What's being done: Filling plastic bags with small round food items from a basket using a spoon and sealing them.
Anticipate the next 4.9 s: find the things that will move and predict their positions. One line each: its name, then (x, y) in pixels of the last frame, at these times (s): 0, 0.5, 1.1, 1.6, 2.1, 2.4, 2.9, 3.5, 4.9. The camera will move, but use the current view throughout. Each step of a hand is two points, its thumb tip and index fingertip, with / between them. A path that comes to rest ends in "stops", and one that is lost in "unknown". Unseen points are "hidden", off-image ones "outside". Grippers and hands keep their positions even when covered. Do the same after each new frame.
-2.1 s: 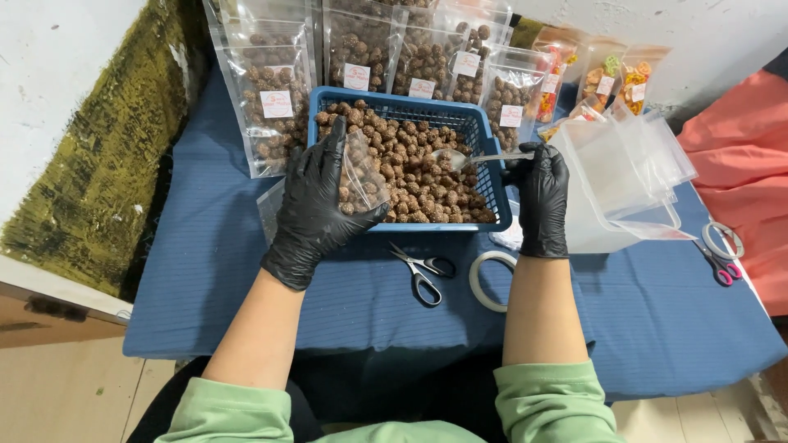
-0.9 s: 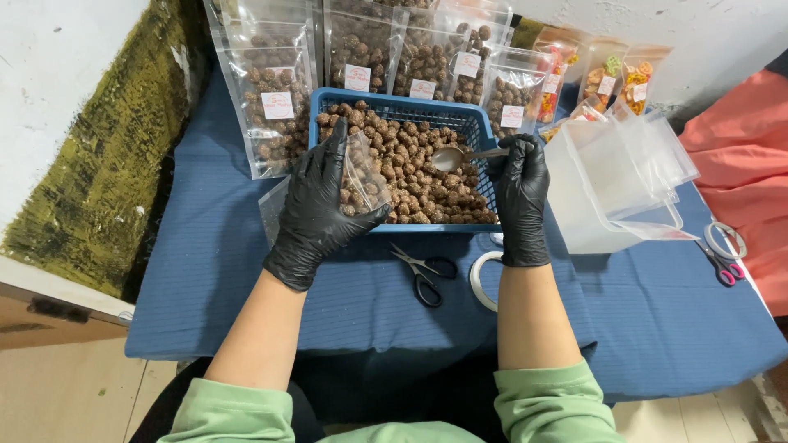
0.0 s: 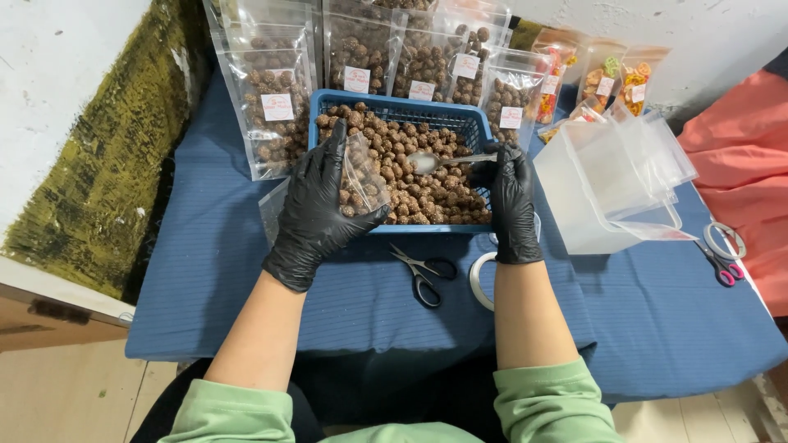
metal spoon: (458, 160) (453, 156) (418, 168) (384, 184) (470, 158) (460, 165) (449, 165) (441, 159) (470, 191)
clear unlabeled zip bag of brown balls: (350, 186) (351, 186) (348, 187) (337, 177) (330, 175) (331, 175) (344, 185) (349, 186) (321, 174)
left hand: (399, 206)/(345, 117) (399, 206)/(347, 119) (394, 204)/(342, 117) (390, 191)/(313, 102) (378, 202)/(318, 110) (381, 211)/(321, 113) (389, 207)/(334, 114) (394, 206)/(344, 119) (385, 212)/(245, 123)
right hand: (506, 145)/(487, 148) (512, 154)/(489, 150) (477, 160)/(456, 153) (433, 184)/(408, 180) (517, 137)/(497, 145) (517, 141)/(495, 149) (507, 156)/(485, 156) (509, 147)/(487, 145) (387, 226)/(388, 227)

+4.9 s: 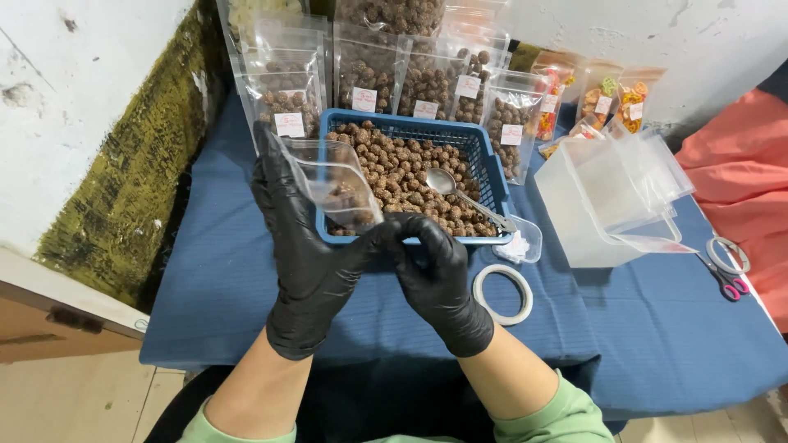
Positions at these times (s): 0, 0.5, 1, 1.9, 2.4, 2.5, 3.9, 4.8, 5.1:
clear unlabeled zip bag of brown balls: (332, 187) (411, 184) (397, 186) (435, 156) (459, 149) (452, 149) (410, 185) (355, 194) (360, 208)
left hand: (391, 222)/(266, 140) (363, 189)/(356, 178) (352, 175)/(347, 174) (403, 206)/(396, 193) (403, 197)/(394, 177) (403, 195)/(393, 174) (371, 200)/(368, 172) (404, 241)/(339, 137) (393, 249)/(363, 151)
right hand: (393, 236)/(394, 238) (457, 187)/(463, 181) (448, 189)/(453, 182) (425, 197)/(431, 189) (456, 184)/(465, 176) (444, 191)/(453, 181) (412, 237)/(411, 222) (357, 243)/(348, 240) (427, 194)/(421, 183)

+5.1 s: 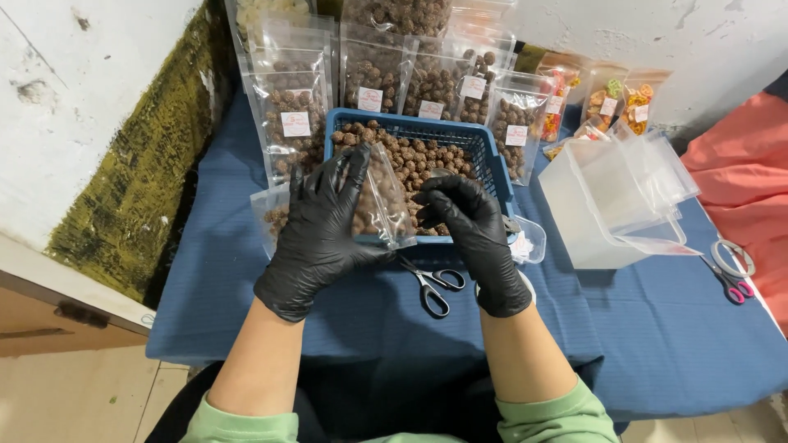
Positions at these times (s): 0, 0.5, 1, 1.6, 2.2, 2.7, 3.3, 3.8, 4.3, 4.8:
metal spoon: (471, 200) (471, 200) (469, 196) (471, 197) (475, 178) (466, 175) (447, 180) (471, 162) stops
clear unlabeled zip bag of brown balls: (364, 207) (376, 210) (356, 206) (347, 202) (347, 199) (355, 203) (359, 203) (352, 199) stops
left hand: (397, 248)/(368, 150) (409, 255)/(386, 157) (395, 253)/(368, 153) (375, 243)/(349, 148) (374, 240)/(348, 145) (391, 242)/(358, 148) (395, 235)/(360, 149) (390, 232)/(352, 146) stops
right hand: (431, 194)/(426, 182) (421, 203)/(422, 190) (473, 186)/(470, 175) (486, 207)/(494, 206) (507, 165)/(494, 168) (519, 175)/(492, 167) (498, 165)/(478, 167) (518, 164)/(502, 156) (486, 169)/(477, 155) (507, 160)/(488, 160)

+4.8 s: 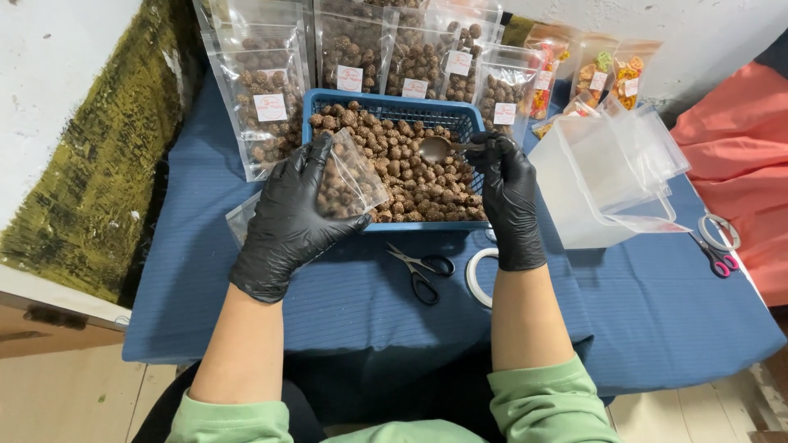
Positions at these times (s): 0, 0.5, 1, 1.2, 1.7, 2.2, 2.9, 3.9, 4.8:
metal spoon: (463, 146) (468, 156) (462, 159) (460, 157) (452, 154) (465, 146) (455, 154) (445, 154) (460, 154)
right hand: (495, 140)/(475, 141) (504, 138)/(485, 145) (503, 145)/(484, 149) (519, 150)/(490, 148) (514, 139)/(493, 141) (523, 139)/(499, 135) (490, 144)/(474, 149) (509, 141)/(488, 137) (498, 140)/(480, 143)

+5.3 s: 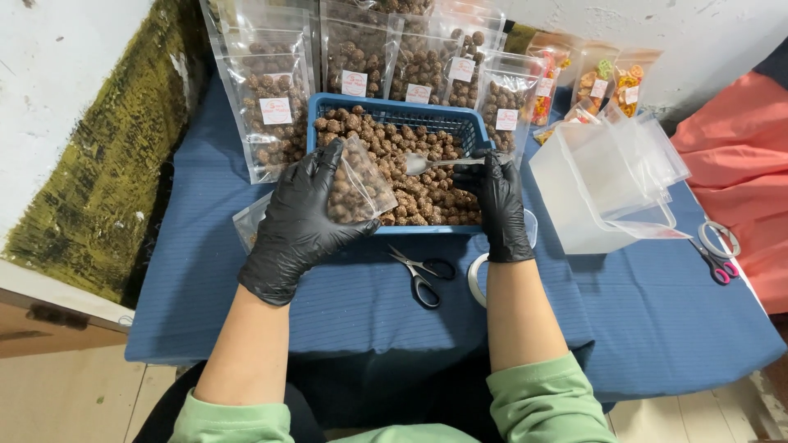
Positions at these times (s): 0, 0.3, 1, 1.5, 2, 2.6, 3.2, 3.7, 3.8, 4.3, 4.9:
metal spoon: (453, 161) (452, 161) (439, 167) (477, 147) (459, 157) (468, 151) (440, 162) (473, 160) (465, 161) (456, 165) (459, 155)
right hand: (491, 153)/(477, 154) (509, 157)/(481, 155) (488, 155)/(469, 151) (508, 146)/(490, 142) (493, 152)/(473, 151) (517, 146)/(498, 146) (503, 151)/(482, 146) (513, 143)/(494, 149) (505, 144)/(485, 149) (497, 153)/(480, 157) (525, 146)/(504, 147)

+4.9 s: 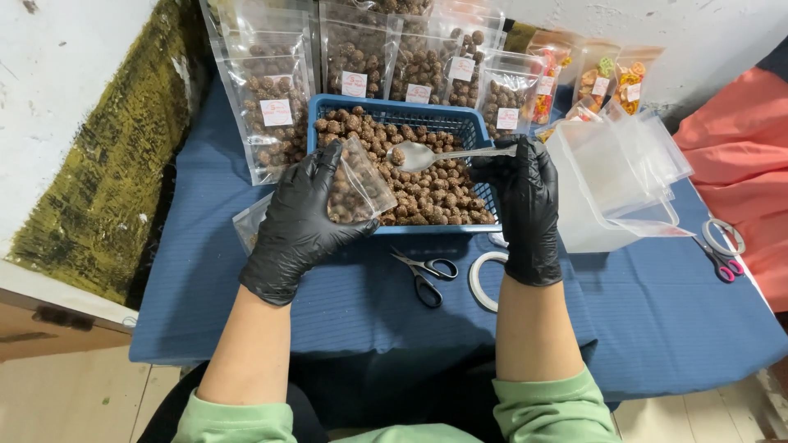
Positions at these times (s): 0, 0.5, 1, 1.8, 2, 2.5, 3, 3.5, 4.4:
metal spoon: (458, 154) (458, 154) (463, 168) (453, 165) (452, 166) (457, 161) (425, 169) (465, 168) (461, 163)
right hand: (524, 144)/(503, 146) (516, 146)/(497, 144) (506, 141)/(486, 150) (502, 154)/(483, 159) (500, 152)/(483, 155) (507, 148)/(489, 150) (476, 160)/(461, 157) (518, 146)/(498, 152) (514, 146)/(494, 152)

